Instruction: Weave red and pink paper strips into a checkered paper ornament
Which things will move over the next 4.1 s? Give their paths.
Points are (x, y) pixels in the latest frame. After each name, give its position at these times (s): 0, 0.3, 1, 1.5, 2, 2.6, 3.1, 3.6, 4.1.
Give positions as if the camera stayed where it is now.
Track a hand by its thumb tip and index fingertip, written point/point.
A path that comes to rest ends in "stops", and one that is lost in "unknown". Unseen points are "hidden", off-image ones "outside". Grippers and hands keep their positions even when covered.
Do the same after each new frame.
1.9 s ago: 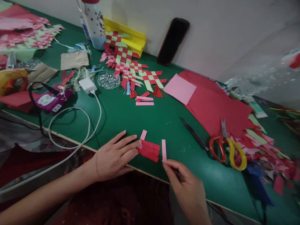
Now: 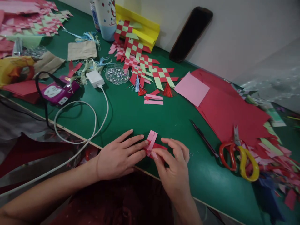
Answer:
pink paper strip: (152, 144) (153, 144) (152, 144) (152, 144) (152, 144) (150, 163) (150, 162) (155, 154) (156, 153)
right hand: (157, 151)/(154, 152) (155, 150)/(153, 151) (155, 150)/(153, 151) (159, 151)/(155, 148) (156, 139)/(158, 133) (150, 166)/(150, 162) (155, 160)/(152, 157) (169, 157)/(167, 154) (167, 158)/(166, 155)

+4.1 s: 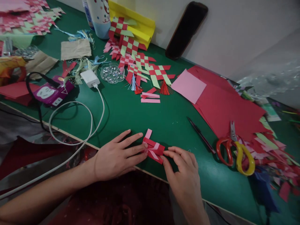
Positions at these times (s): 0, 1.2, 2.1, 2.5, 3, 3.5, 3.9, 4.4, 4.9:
pink paper strip: (153, 151) (153, 151) (152, 144) (152, 143) (151, 144) (155, 156) (153, 159) (153, 156) (152, 158)
red paper strip: (157, 151) (157, 151) (156, 152) (156, 150) (155, 151) (156, 149) (154, 146) (150, 145) (149, 145)
right hand: (164, 155)/(164, 153) (162, 154)/(162, 151) (164, 155)/(162, 153) (163, 152)/(161, 151) (163, 154)/(159, 152) (164, 153)/(157, 150) (158, 146)/(155, 146) (154, 139)/(150, 141) (154, 140)/(150, 142)

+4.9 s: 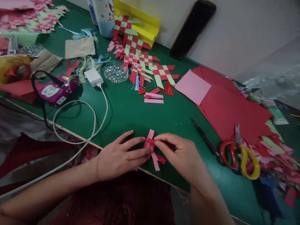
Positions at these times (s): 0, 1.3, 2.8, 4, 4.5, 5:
pink paper strip: (155, 159) hidden (156, 151) (158, 148) stops
red paper strip: (152, 146) (156, 147) (155, 146) (158, 142) stops
right hand: (157, 141)/(153, 143) (165, 148)/(159, 139) (161, 144)/(157, 140) (162, 145)/(157, 131) (161, 142)/(157, 132) (163, 144)/(156, 135)

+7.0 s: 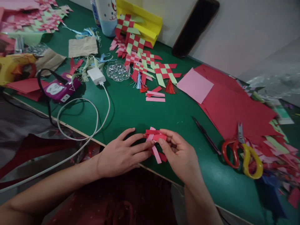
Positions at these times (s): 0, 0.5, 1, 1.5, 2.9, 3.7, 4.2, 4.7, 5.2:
red paper strip: (156, 132) (152, 128) (152, 128) (152, 128) (154, 129) (153, 136) (156, 141) stops
red paper strip: (159, 137) (160, 138) (159, 138) (158, 145) (158, 145) (158, 145) (158, 148) stops
right hand: (160, 139)/(158, 131) (163, 139)/(161, 132) (162, 138)/(159, 136) (164, 138)/(158, 135) (162, 134)/(154, 127) (163, 144)/(157, 138) (166, 148)/(158, 141) (165, 154)/(156, 149) (163, 153)/(157, 143)

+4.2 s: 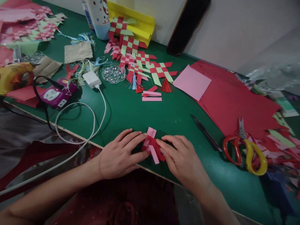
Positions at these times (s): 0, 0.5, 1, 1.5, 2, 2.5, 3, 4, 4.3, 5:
pink paper strip: (153, 151) (153, 151) (153, 151) (153, 151) (153, 151) (152, 144) (153, 145) (153, 145) (154, 141) (154, 138)
right hand: (164, 148)/(156, 141) (163, 154)/(154, 148) (160, 152)/(155, 143) (162, 150)/(157, 140) (165, 152)/(153, 146) (157, 140)/(156, 142) (165, 145)/(163, 143) (163, 149)/(160, 143) (158, 139)/(157, 139) (161, 148)/(158, 148)

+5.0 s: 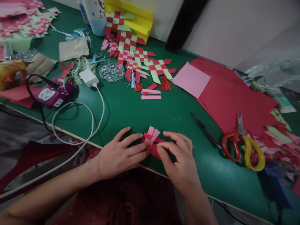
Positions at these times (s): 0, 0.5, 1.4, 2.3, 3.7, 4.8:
red paper strip: (154, 139) (155, 139) (155, 140) (152, 140) (152, 132) (153, 132)
left hand: (141, 162)/(149, 153) (148, 161)/(149, 153) (145, 155)/(148, 154) stops
right hand: (161, 146)/(158, 146) (162, 141)/(161, 141) (162, 138)/(159, 140) (157, 146)/(151, 143) (162, 131)/(162, 121) (153, 135)/(151, 136)

